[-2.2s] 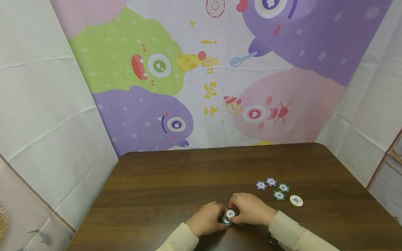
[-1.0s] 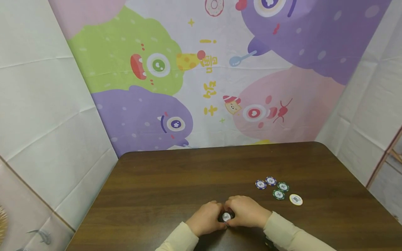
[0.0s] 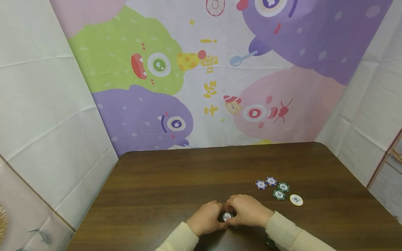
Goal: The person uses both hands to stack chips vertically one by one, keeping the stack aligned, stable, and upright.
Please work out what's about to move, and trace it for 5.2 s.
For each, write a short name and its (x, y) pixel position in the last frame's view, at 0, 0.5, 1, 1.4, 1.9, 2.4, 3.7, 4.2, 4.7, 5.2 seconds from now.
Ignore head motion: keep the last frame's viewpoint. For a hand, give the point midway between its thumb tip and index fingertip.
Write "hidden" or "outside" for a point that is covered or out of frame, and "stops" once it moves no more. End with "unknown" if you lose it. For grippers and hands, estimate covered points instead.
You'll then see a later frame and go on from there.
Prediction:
purple poker chip: (261, 185) (261, 185) (261, 185) (261, 185) (259, 184) (260, 184) (258, 185) (252, 187) (242, 193) (235, 202)
right hand: (223, 212) (232, 194) (244, 182) (250, 179) (254, 181) (255, 184) (256, 185) (248, 185) (239, 190) (232, 198)

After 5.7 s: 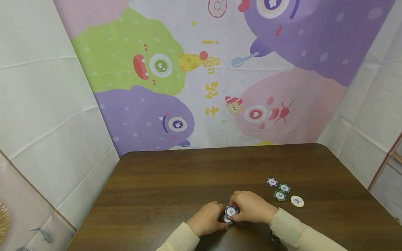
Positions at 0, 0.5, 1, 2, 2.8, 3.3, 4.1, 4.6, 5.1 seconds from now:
right hand: (228, 208) (226, 212) (225, 213) (225, 214) (231, 199) (242, 193) (262, 189) (270, 192) (271, 194)

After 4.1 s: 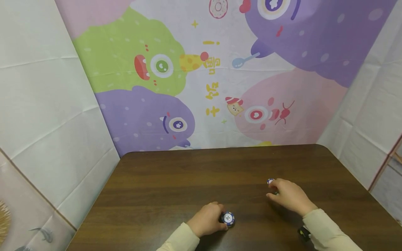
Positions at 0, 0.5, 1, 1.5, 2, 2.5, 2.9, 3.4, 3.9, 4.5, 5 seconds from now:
green poker chip: (280, 196) (280, 196) (279, 196) (279, 196) (279, 196) (278, 198) (273, 195) (262, 194) (247, 200) (235, 209) (230, 216)
right hand: (262, 189) (270, 193) (271, 195) (272, 193) (274, 195) (274, 195) (267, 193) (256, 191) (243, 197) (232, 206) (227, 212)

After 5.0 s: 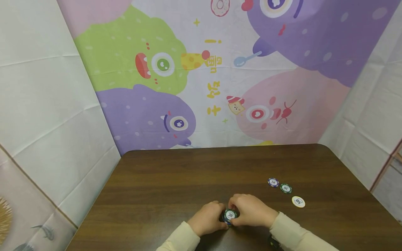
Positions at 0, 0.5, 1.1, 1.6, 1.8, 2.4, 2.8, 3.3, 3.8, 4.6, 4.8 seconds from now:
right hand: (227, 211) (225, 212) (226, 212) (226, 213) (226, 213) (225, 213) (231, 204) (250, 191) (268, 187) (288, 191) (289, 194)

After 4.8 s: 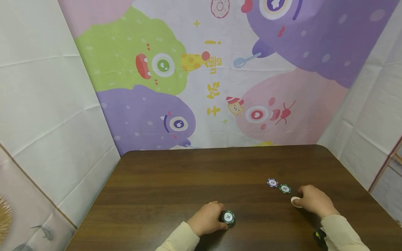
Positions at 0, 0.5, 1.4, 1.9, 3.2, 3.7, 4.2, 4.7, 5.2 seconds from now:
white and yellow chip: (296, 202) (296, 202) (295, 201) (291, 199) (251, 196) (234, 204) (231, 209) (229, 213) (229, 215)
right hand: (288, 194) (288, 196) (288, 197) (283, 195) (246, 193) (230, 201) (227, 205) (226, 209) (225, 211)

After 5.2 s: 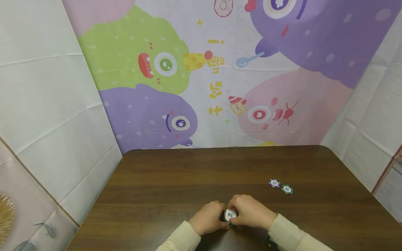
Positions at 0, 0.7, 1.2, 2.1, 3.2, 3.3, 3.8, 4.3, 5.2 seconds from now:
right hand: (226, 211) (225, 212) (226, 213) (227, 205) (261, 182) (264, 181) (277, 178) (281, 183) (281, 189)

